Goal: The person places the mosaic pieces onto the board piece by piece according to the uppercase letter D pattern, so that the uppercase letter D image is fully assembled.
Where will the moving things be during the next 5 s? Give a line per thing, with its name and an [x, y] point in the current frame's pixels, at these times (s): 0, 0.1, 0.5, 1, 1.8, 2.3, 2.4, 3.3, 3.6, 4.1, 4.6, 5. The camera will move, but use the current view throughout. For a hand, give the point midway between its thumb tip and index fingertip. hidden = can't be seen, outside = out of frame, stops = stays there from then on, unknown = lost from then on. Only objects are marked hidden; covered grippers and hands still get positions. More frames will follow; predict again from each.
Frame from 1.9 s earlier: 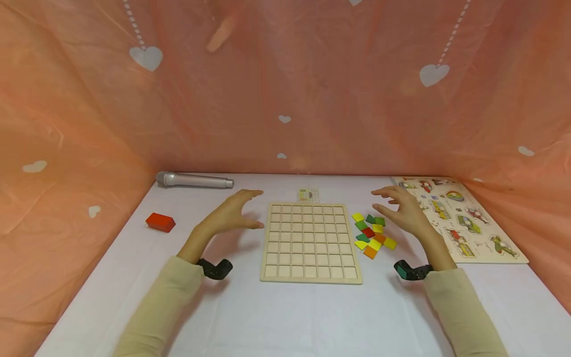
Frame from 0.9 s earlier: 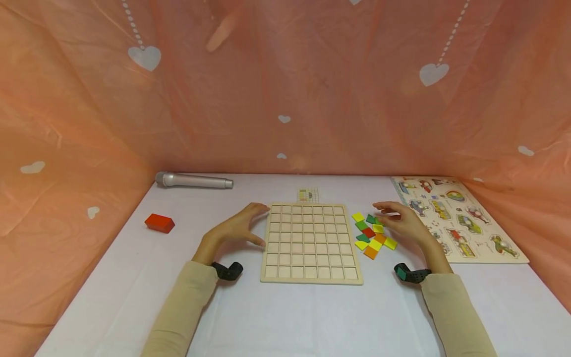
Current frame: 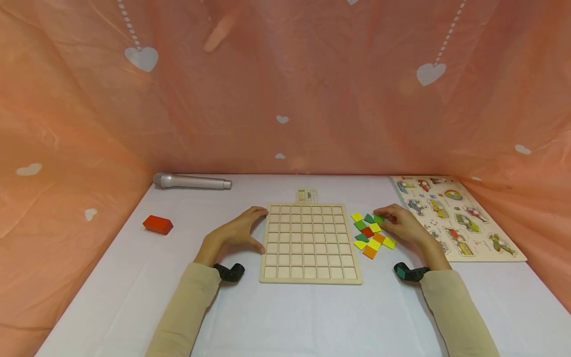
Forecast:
light green square tile: [378, 219] [378, 219] [372, 211] [316, 208] [287, 216] stops
light green square tile: [360, 225] [360, 225] [360, 225] [360, 225] [360, 225] [360, 225] [360, 225] [360, 225] [360, 225] [361, 224] [361, 223] [351, 211]
right hand: [375, 219] [375, 219] [367, 211] [311, 207] [282, 216] [280, 218] [280, 219] [323, 208] [345, 213] [359, 224] [357, 225] [346, 214]

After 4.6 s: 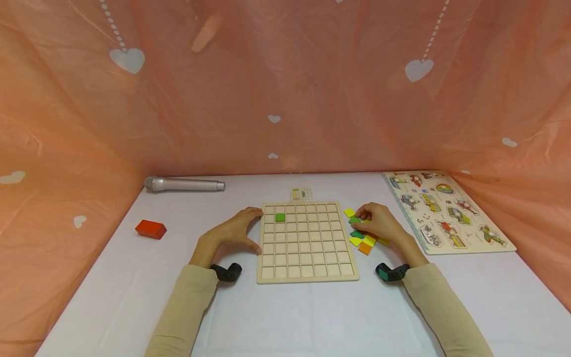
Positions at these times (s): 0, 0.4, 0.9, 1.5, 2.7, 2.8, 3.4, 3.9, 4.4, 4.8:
light green square tile: [355, 220] [345, 209] [300, 208] [291, 217] stops
yellow mosaic tile: [350, 212] [350, 212] [350, 212] [350, 212] [350, 212] [350, 212] [349, 213] [342, 206] [309, 210] [303, 215]
right hand: [351, 222] [340, 211] [297, 209] [287, 218] [342, 202] [346, 204] [344, 213] [337, 207] [304, 211] [298, 216]

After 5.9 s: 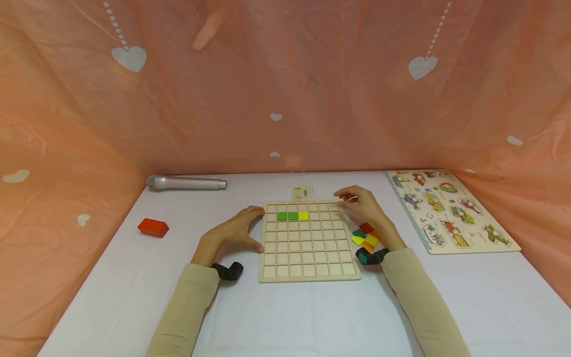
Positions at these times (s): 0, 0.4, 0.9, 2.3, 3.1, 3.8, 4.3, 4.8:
dark green quarter-circle tile: hidden hidden [366, 210] [316, 221] stops
right hand: [333, 200] [358, 204] [359, 211] [309, 223] [311, 224] [342, 214] [358, 226] [358, 226]

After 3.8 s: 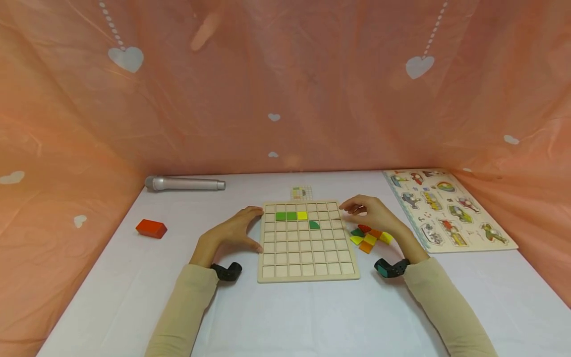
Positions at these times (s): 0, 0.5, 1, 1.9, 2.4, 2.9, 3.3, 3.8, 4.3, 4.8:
red square tile: [364, 228] [363, 226] [362, 224] [327, 220] [317, 233] stops
right hand: [340, 214] [356, 225] [357, 226] [321, 221] [312, 235] [311, 237] [312, 234] [350, 220] [355, 231] [352, 227]

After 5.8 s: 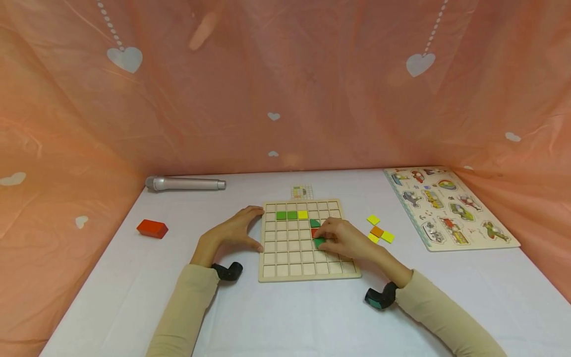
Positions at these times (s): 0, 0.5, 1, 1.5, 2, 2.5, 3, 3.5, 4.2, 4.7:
yellow quarter-circle tile: [357, 239] [357, 239] [357, 239] [357, 239] [357, 239] [357, 238] [359, 231] [357, 231] [321, 243] [308, 256]
right hand: [312, 244] [313, 244] [323, 232] [361, 213] [368, 214] [353, 237] [354, 226] [353, 232] [318, 245] [304, 257]

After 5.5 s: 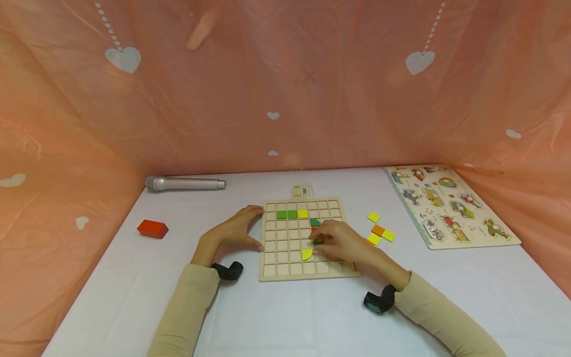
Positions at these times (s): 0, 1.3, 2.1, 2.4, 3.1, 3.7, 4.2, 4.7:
orange square tile: [378, 230] [378, 227] [344, 229] [313, 239] [296, 256] stops
right hand: [309, 245] [373, 227] [340, 229] [309, 240] [289, 257] [290, 253] [333, 228] [360, 243]

